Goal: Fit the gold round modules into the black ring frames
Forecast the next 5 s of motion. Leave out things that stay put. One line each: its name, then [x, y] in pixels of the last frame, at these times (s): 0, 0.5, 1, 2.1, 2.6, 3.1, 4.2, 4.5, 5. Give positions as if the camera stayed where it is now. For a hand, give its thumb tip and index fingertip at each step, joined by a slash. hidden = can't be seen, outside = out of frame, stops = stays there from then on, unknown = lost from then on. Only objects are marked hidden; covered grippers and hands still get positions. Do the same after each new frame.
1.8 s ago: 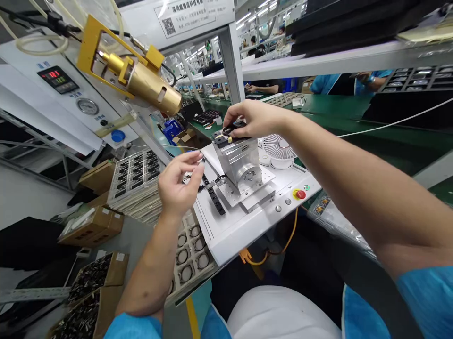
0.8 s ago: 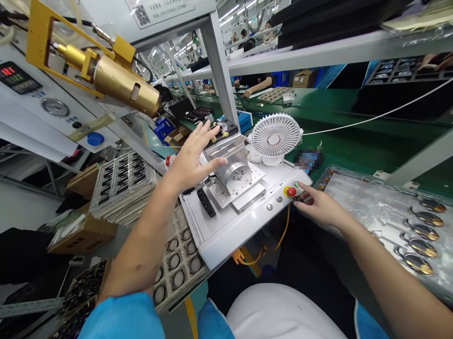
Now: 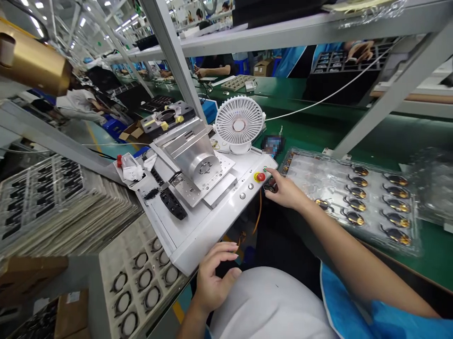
black ring frame: [270, 185] [252, 235] [240, 243] [246, 264] [234, 253] [236, 264] [237, 259] [229, 252] [231, 253]
gold round module: [360, 170] [360, 170] [348, 170] [244, 241] [235, 228] [218, 229] [240, 231] [233, 247] [232, 252]
left hand: [238, 267]/[238, 259] [246, 249]/[244, 229] [243, 248]/[238, 230] [252, 284]/[242, 232] [234, 266]/[234, 228] [249, 279]/[219, 233] [247, 276]/[230, 238] [235, 267]/[223, 239] [238, 269]/[223, 242]
right hand: [266, 190]/[264, 169] [256, 252]/[249, 210] [321, 172]/[327, 172] [247, 228]/[239, 221] [239, 195]/[245, 198] [233, 212]/[239, 211] [237, 234]/[247, 232] [230, 253]/[243, 247] [230, 255]/[237, 241]

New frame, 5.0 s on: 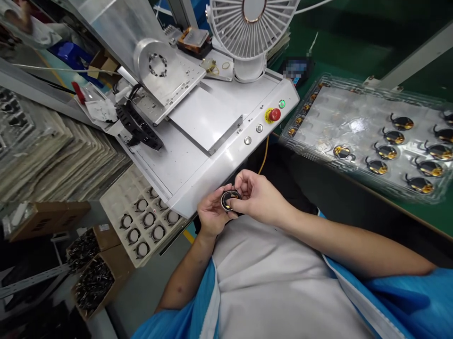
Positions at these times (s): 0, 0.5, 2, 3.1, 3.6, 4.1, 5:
black ring frame: [229, 201] [228, 201] [229, 189] hidden hidden hidden hidden
black ring frame: [146, 194] [146, 194] [146, 194] [146, 194] [158, 197] [132, 186] outside
gold round module: [231, 201] [229, 201] [229, 189] hidden hidden hidden hidden
left hand: [236, 215]/[220, 190] [235, 216]/[219, 191] [239, 199]/[214, 174] [222, 205]/[216, 193] [161, 197]/[160, 188] [132, 199]/[136, 195] outside
right hand: [228, 203]/[237, 189] [223, 204]/[235, 187] [222, 193]/[238, 191] unknown

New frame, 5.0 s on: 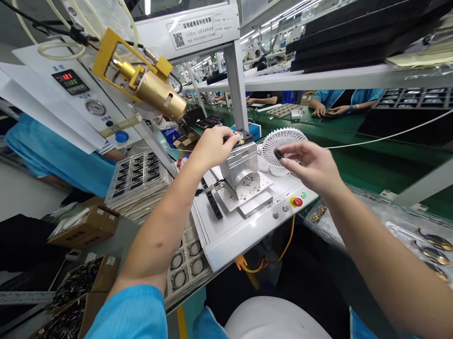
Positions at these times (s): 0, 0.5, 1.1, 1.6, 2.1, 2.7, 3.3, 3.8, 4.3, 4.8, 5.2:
black ring frame: [279, 153] [308, 215] [279, 254] [270, 261] [272, 265] [265, 272] [257, 264] [266, 277] [273, 277] [275, 277] [259, 258]
black ring frame: [232, 137] [220, 134] stops
gold round module: [375, 253] [375, 253] [375, 253] [370, 244] [381, 250] [273, 248] [261, 238] [255, 237] [271, 238] [274, 241] [272, 255]
left hand: [238, 141]/[235, 145] [241, 167]/[234, 150] [269, 268]/[267, 248] [272, 268]/[269, 249] [274, 274]/[270, 256] [267, 286]/[268, 249] [257, 275]/[257, 241] [274, 295]/[255, 242] [283, 303]/[270, 252] [281, 299]/[277, 256] [261, 273]/[254, 247]
right hand: [278, 162]/[280, 153] [298, 218]/[301, 196] [281, 270]/[279, 235] [348, 243]/[349, 238] [375, 254]/[380, 251] [275, 251]/[268, 243] [267, 204]/[275, 207] [263, 234]/[265, 234] [269, 242]/[270, 243] [271, 244]/[274, 246] [265, 254]/[273, 259]

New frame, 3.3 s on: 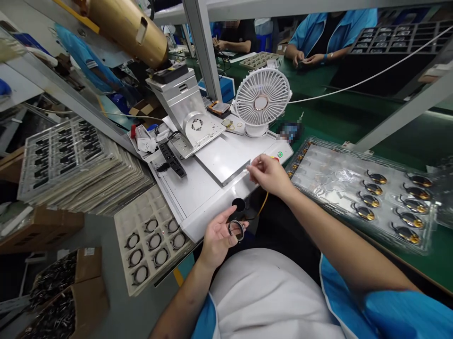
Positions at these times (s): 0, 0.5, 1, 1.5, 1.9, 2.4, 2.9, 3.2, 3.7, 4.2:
black ring frame: [236, 230] [245, 239] [252, 238] [253, 236] [237, 224] [240, 229] stops
gold round module: [239, 204] [232, 204] [249, 202] [252, 204] [251, 217] [244, 226] stops
left hand: [237, 241]/[236, 207] [254, 251]/[233, 210] [262, 255]/[248, 216] [259, 252]/[255, 218] [241, 237]/[232, 215] [244, 242]/[233, 218] [244, 242]/[234, 217] [242, 243]/[232, 218] [242, 243]/[229, 218] [246, 242]/[234, 221]
right hand: [243, 169]/[252, 171] [241, 200]/[242, 199] [246, 207]/[248, 207] [249, 209]/[252, 209] [244, 220]/[251, 221] [240, 230]/[247, 219] [240, 230]/[246, 218] [239, 230]/[245, 218] [237, 229]/[245, 219] [236, 228]/[249, 228]

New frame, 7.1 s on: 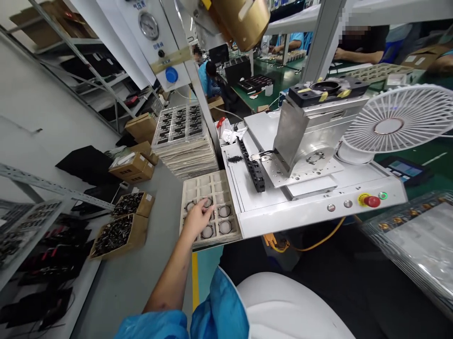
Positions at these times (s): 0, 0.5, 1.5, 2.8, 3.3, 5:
black ring frame: [327, 87] [327, 87] [421, 82] [375, 225] [349, 239] [323, 279]
black ring frame: [207, 202] [210, 196] [308, 89] [288, 78] stops
left hand: [214, 207]/[211, 200] [212, 200]/[211, 201] [323, 87]/[312, 96] [335, 142]/[340, 87] [316, 257]/[310, 236] [322, 315]/[325, 253]

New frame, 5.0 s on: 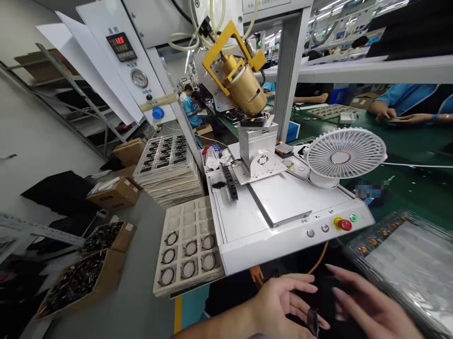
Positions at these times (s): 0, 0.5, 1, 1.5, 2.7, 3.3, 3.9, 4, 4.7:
black ring frame: [312, 322] [288, 303] [283, 297] [296, 303] [291, 300] [276, 274] [277, 279] [277, 279] [279, 284]
gold round module: [326, 297] [296, 287] [290, 264] [288, 264] [306, 268] [288, 271] [279, 278] [279, 279] [280, 285]
left hand: outside/[312, 287] [293, 328]/[292, 278] [283, 318]/[281, 263] outside/[284, 255] outside/[287, 268] [284, 302]/[273, 258] [282, 302]/[269, 261] [281, 302]/[269, 261] [288, 314]/[277, 270]
right hand: [329, 284]/[317, 266] [302, 282]/[296, 285] [308, 204]/[318, 210] [295, 258]/[293, 248] [302, 266]/[303, 275] [282, 273]/[297, 278] [276, 283]/[287, 267] [275, 283]/[286, 267] [271, 283]/[285, 289]

